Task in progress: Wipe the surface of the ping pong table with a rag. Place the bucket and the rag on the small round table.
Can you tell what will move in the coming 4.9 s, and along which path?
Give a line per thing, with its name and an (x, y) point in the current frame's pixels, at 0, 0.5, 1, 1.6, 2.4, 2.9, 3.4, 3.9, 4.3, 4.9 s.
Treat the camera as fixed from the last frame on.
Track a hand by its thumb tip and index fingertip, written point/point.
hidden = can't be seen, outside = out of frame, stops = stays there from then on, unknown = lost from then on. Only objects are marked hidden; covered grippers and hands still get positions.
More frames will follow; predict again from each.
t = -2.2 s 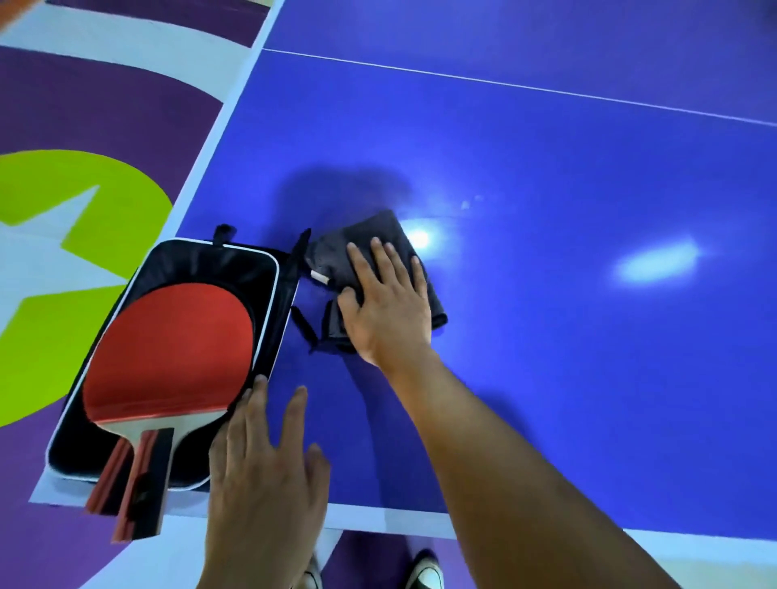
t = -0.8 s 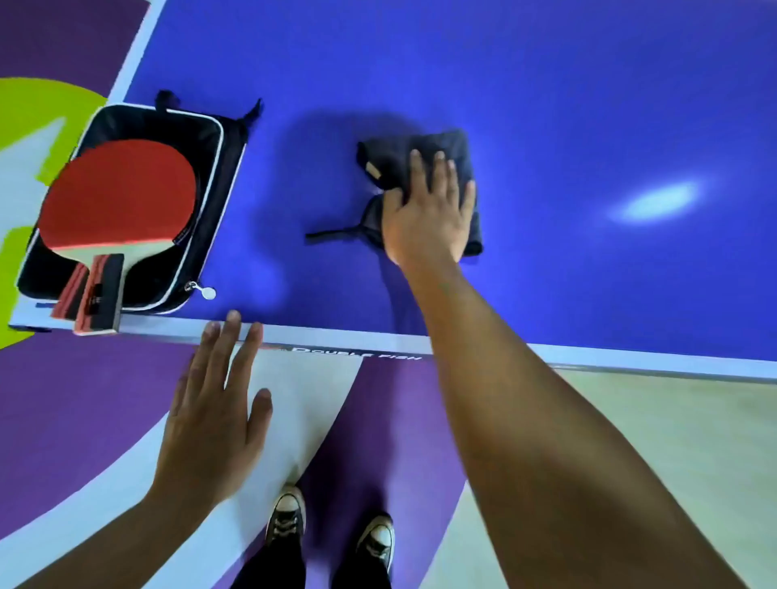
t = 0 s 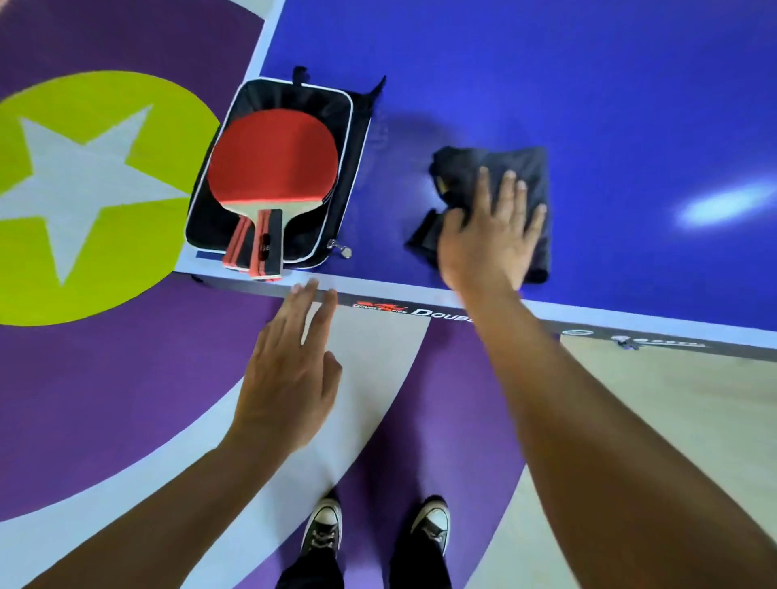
dark gray rag: (492, 206) (416, 240) (732, 272) (547, 193) (537, 279) (502, 304) (75, 224) outside outside outside
left hand: (322, 360)/(326, 298) (329, 358)/(343, 302) (488, 323)/(488, 274) (488, 327)/(491, 276) (513, 309)/(492, 270) (462, 363)/(450, 321) outside outside outside outside
right hand: (462, 210)/(492, 171) (394, 248)/(419, 202) (708, 269)/(745, 237) (523, 198)/(538, 156) (548, 333)/(545, 257) (548, 331)/(533, 289) (181, 281)/(163, 212) outside outside outside

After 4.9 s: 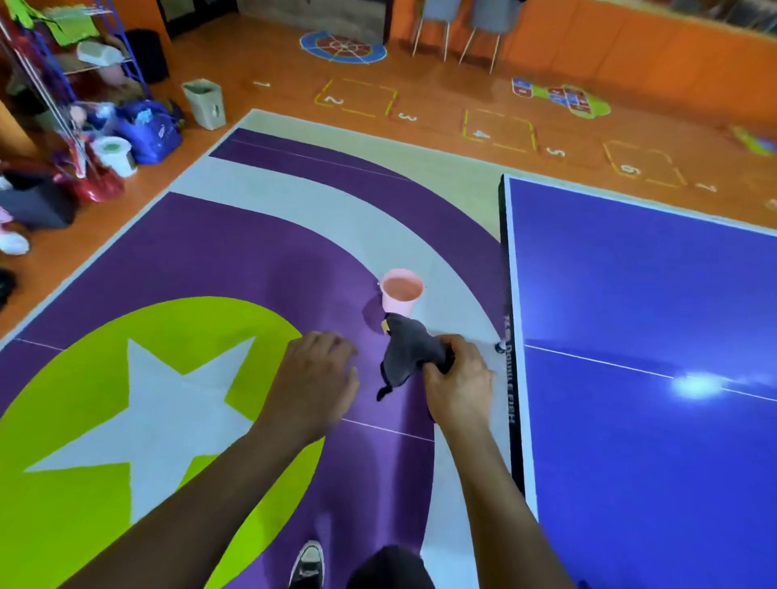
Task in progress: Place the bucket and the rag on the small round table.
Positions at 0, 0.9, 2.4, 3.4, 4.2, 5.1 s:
dark gray rag: (409, 346) (418, 222) (423, 278) (444, 250) (387, 357) outside
pink bucket with gray handle: (401, 293) (401, 293) (402, 286) (409, 239) (415, 295) outside
left hand: (351, 369)/(349, 361) (374, 211)/(373, 217) (393, 266)/(393, 266) (417, 218)/(418, 218) (427, 252)/(425, 254) outside
right hand: (431, 367)/(432, 350) (425, 225)/(429, 220) (425, 282)/(426, 277) (445, 256)/(452, 252) (367, 369)/(391, 372) outside

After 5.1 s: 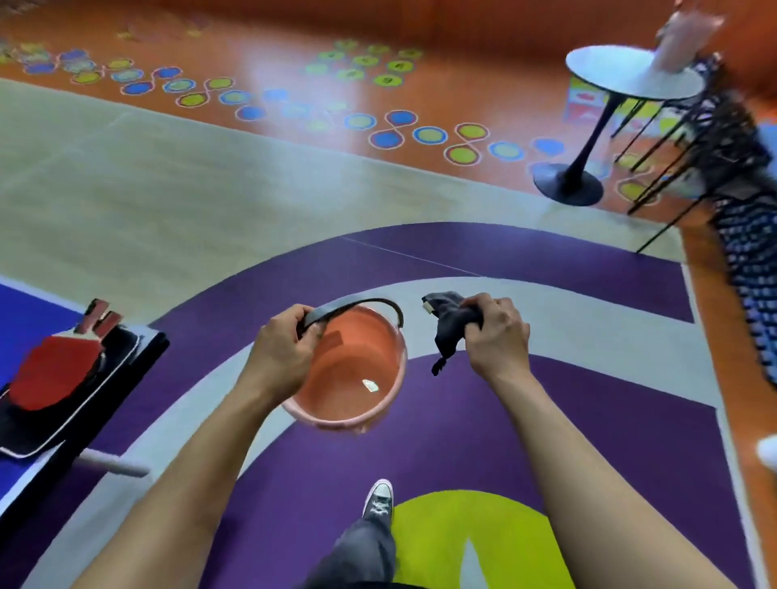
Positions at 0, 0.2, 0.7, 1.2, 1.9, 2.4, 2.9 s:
dark gray rag: (452, 321) (501, 269) (582, 190) (631, 127) (659, 64) (668, 33) (659, 42)
pink bucket with gray handle: (346, 369) (403, 289) (507, 183) (574, 116) (616, 40) (640, 6) (636, 9)
left hand: (318, 322)/(322, 324) (389, 249)/(391, 250) (501, 145)/(502, 149) (569, 86)/(570, 90) (614, 16)/(614, 19) outside outside
right hand: (476, 325)/(465, 307) (526, 272)/(516, 256) (603, 193)/(597, 185) (649, 127)/(643, 120) (671, 65)/(667, 59) (678, 34)/(675, 30) (670, 42)/(665, 39)

